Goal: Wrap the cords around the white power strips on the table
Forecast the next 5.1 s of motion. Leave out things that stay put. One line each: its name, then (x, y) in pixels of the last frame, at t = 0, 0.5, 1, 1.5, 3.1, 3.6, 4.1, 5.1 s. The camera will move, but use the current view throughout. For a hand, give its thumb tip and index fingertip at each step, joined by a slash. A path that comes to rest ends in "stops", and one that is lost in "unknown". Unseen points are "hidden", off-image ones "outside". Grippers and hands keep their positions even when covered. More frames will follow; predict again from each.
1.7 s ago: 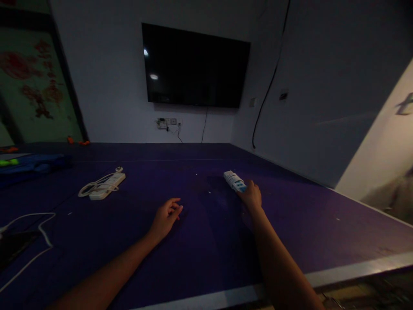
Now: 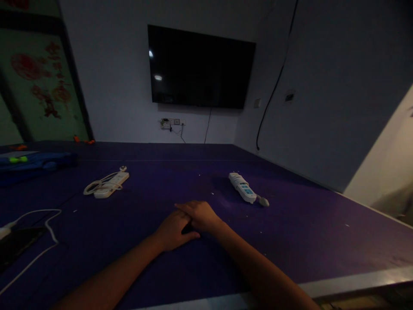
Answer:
plain white power strip: (112, 184) (112, 184) (112, 184) (112, 184) (112, 184) (125, 181) (134, 179) (196, 215)
left hand: (199, 236)/(198, 217) (196, 234)/(197, 223) (195, 234)/(197, 225) (196, 234)/(196, 227) unknown
right hand: (189, 219)/(175, 207) (191, 221)/(176, 210) (190, 221)/(177, 212) (190, 221)/(178, 212) (208, 187)/(210, 176) (206, 189)/(207, 180) (206, 190)/(206, 184) (202, 198)/(207, 187)

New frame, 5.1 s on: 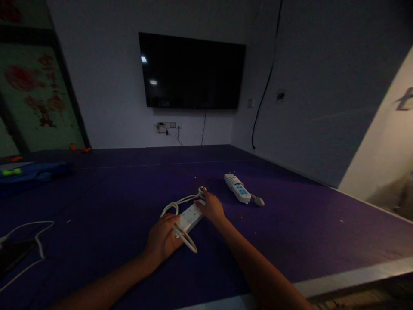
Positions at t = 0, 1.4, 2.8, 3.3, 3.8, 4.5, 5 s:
left hand: (183, 237)/(183, 221) (173, 199)/(174, 192) (174, 179)/(171, 174) (172, 183)/(174, 182) (174, 185)/(176, 183) (182, 188)/(195, 184) (185, 184)/(185, 171)
right hand: (196, 201)/(202, 190) (178, 214)/(176, 203) (185, 202)/(177, 194) (189, 194)/(183, 200) (191, 194)/(188, 199) (192, 192)/(192, 200) (191, 190)/(191, 204)

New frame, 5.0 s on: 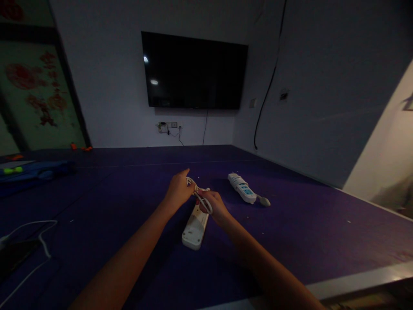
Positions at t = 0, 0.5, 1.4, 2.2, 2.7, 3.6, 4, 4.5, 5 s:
left hand: (191, 183)/(191, 170) (177, 184)/(179, 173) (188, 183)/(202, 174) (188, 183)/(196, 170) (186, 182)/(184, 169) (191, 182)/(196, 174) (198, 187)/(207, 181) (206, 196)/(216, 190) (210, 198)/(221, 193)
right hand: (199, 189)/(198, 204) (192, 208)/(193, 188) (195, 203)/(198, 187) (196, 202)/(197, 185) (195, 203)/(198, 186) (195, 202)/(196, 189) (200, 197)/(200, 186) (205, 198)/(205, 200) unknown

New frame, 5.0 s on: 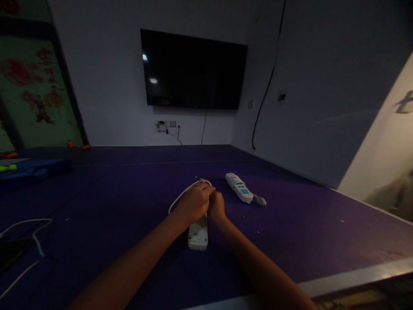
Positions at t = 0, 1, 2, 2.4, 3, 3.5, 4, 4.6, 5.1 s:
plain white power strip: (199, 225) (198, 222) (182, 182) (152, 151) (141, 140) (127, 127) (105, 124) (168, 164) (170, 192)
left hand: (207, 197)/(217, 192) (208, 210)/(199, 197) (188, 178)/(180, 172) (155, 149)/(146, 143) (146, 143)/(131, 134) (137, 137)/(117, 124) (108, 129)/(94, 124) (165, 176)/(162, 156) (169, 207)/(164, 189)

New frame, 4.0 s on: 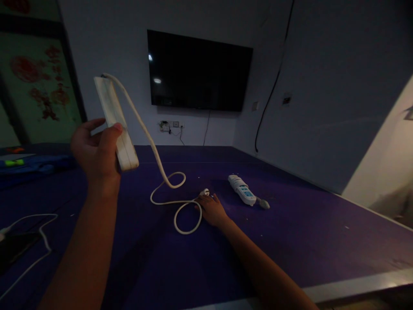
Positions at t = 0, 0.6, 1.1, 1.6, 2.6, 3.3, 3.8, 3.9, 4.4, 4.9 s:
plain white power strip: (116, 122) (173, 163) (174, 192) (178, 209) (171, 206) (174, 207) (158, 192) (160, 191) (169, 195) (168, 201)
left hand: (119, 128)/(105, 122) (170, 176)/(167, 156) (173, 206)/(168, 189) (175, 204)/(183, 201) (168, 214)/(186, 207) (178, 217)/(178, 205) (165, 203)/(160, 190) (164, 203)/(160, 187) (160, 210)/(168, 188) (155, 210)/(174, 194)
right hand: (196, 206)/(194, 201) (220, 184)/(213, 176) (213, 187)/(210, 176) (218, 190)/(213, 177) (200, 198)/(195, 193) (193, 208)/(188, 197) (191, 203)/(185, 200) (192, 203)/(187, 198) (191, 205)/(188, 200) (192, 204)/(191, 198)

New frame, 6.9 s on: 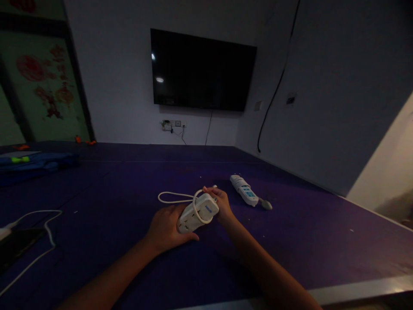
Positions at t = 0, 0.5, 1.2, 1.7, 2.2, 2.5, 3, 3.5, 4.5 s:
plain white power strip: (192, 216) (190, 216) (181, 212) (162, 198) (162, 199) (168, 205) (176, 215) (177, 214) (185, 224)
left hand: (197, 238)/(190, 208) (198, 226)/(186, 211) (186, 212)/(183, 206) (165, 191)/(162, 197) (171, 195)/(158, 202) (178, 207)/(163, 207) (183, 222)/(178, 203) (186, 220)/(174, 208) (190, 237)/(181, 211)
right hand: (203, 189)/(204, 195) (200, 191)/(201, 196) (198, 197)/(192, 192) (190, 202)/(188, 208) (184, 214)/(184, 211) (183, 219)/(185, 219) (182, 224)/(184, 212) (182, 220)/(182, 205) (202, 193)/(207, 201)

